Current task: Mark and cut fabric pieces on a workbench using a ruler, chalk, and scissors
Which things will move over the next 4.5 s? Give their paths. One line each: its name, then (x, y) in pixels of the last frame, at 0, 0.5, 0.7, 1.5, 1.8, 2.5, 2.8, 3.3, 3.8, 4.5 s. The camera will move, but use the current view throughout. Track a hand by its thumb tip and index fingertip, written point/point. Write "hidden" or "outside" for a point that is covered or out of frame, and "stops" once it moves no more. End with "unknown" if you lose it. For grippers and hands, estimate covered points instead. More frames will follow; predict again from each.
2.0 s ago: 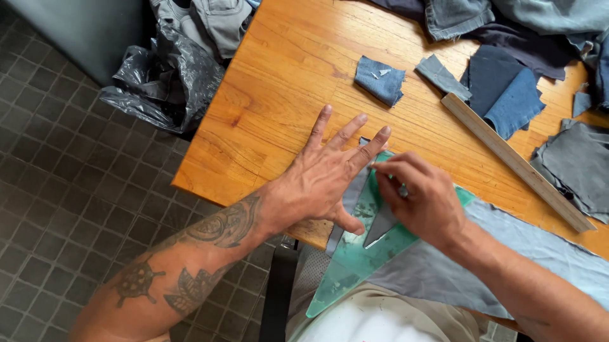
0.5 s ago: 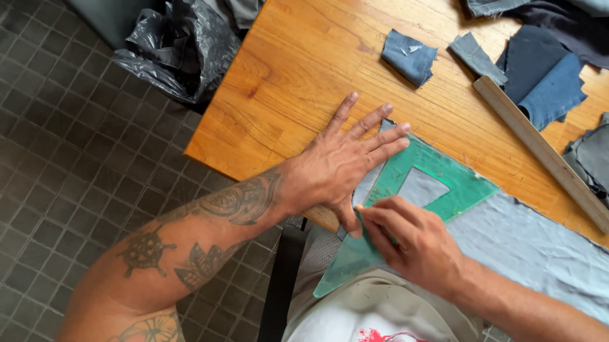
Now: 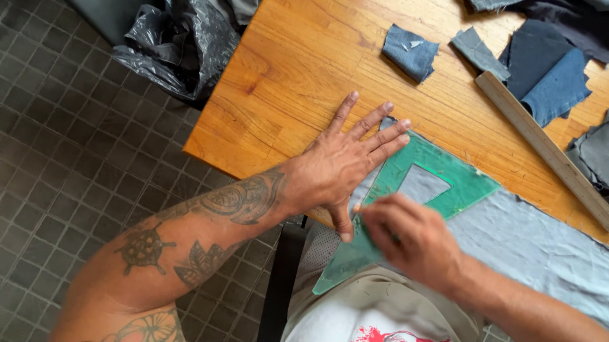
green plastic set square: (392, 190) (393, 188) (379, 209) (389, 188) (392, 205) (397, 218) (411, 199) (314, 111) (302, 119) (302, 119)
small orange chalk piece: (358, 209) (359, 212) (388, 161) (366, 200) (346, 229) (480, 140) (510, 128) (544, 155) stops
long light blue fabric strip: (514, 242) (514, 242) (514, 242) (514, 242) (514, 242) (514, 242) (514, 242) (514, 242) (576, 270) (568, 230)
left hand: (345, 243)/(407, 138) (344, 244)/(407, 138) (343, 245)/(406, 138) (342, 228)/(406, 138) (335, 229)/(408, 136) (354, 227)/(421, 171) (359, 259)/(408, 236) (282, 201)/(323, 149) (486, 262)/(526, 243) (605, 272)/outside
right hand: (367, 225)/(358, 213) (368, 219)/(361, 210) (394, 170)/(390, 161) (372, 213)/(366, 201) (353, 250)/(348, 232) (474, 153)/(464, 151) (502, 146)/(502, 139) outside outside (602, 323)/outside

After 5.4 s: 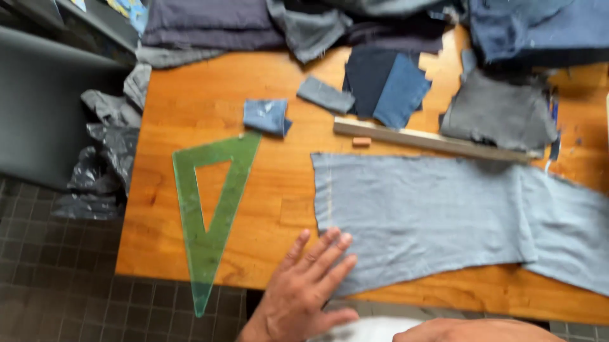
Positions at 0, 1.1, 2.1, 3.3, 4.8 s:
long light blue fabric strip: (466, 214) (502, 243) (488, 245) (483, 248) (468, 247)
left hand: (361, 314)/(354, 255) (388, 308)/(379, 289) (363, 318)/(363, 316) (363, 329)/(361, 332) (350, 336)/(348, 339)
right hand: (483, 327)/(461, 326) outside outside outside outside

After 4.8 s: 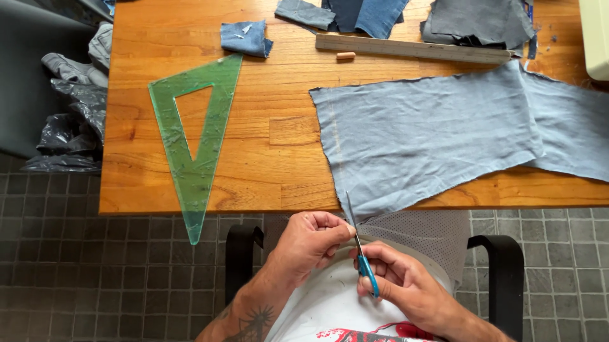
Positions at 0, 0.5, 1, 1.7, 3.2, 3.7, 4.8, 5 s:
long light blue fabric strip: (462, 123) (462, 124) (462, 125) (460, 127) (458, 132) (455, 132) (453, 137) (453, 138)
left hand: (353, 230)/(351, 236) (350, 212)/(347, 225) (351, 217)/(347, 227) (353, 223)/(349, 234) (354, 228)/(349, 240) (350, 228)/(343, 240) (353, 235)/(349, 242) (352, 235)/(349, 240)
right hand: (362, 283)/(351, 260) (366, 285)/(352, 260) (371, 274)/(352, 255) (370, 282)/(353, 256) (378, 286)/(361, 264) (377, 286)/(359, 266) (368, 284)/(353, 261) (368, 279)/(348, 259)

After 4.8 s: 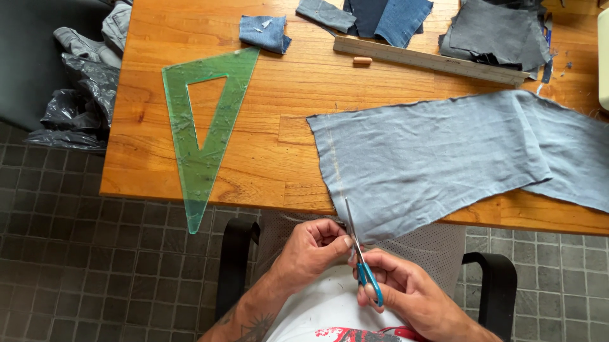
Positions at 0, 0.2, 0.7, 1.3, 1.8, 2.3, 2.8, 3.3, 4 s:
long light blue fabric strip: (462, 152) (461, 153) (458, 154) (457, 158) (455, 159) (454, 161) stops
teal-handled scissors: (361, 258) (359, 254) (358, 248) (355, 236) (352, 232) (354, 247) (363, 262) (359, 258) (354, 246)
left hand: (353, 240)/(348, 247) (351, 240)/(347, 245) (352, 245)/(348, 248) (350, 245)/(349, 249) (350, 247)/(340, 251) (352, 250)/(345, 255) (344, 233)/(349, 225) (353, 240)/(357, 231) (351, 239)/(352, 245)
right hand: (364, 290)/(350, 266) (365, 285)/(345, 263) (362, 277)/(347, 255) (363, 259)/(343, 241) (359, 251)/(339, 237) (367, 277)/(347, 256) (376, 291)/(351, 266) (369, 288)/(345, 262) (360, 273)/(339, 252)

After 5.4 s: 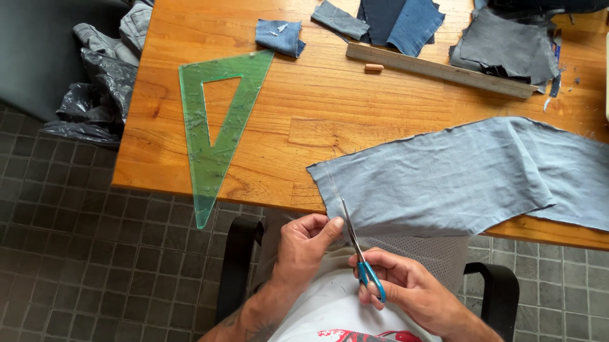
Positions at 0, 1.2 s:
left hand: (341, 221)/(340, 229) (342, 230)/(335, 241)
right hand: (370, 287)/(348, 264) (363, 275)/(349, 252)

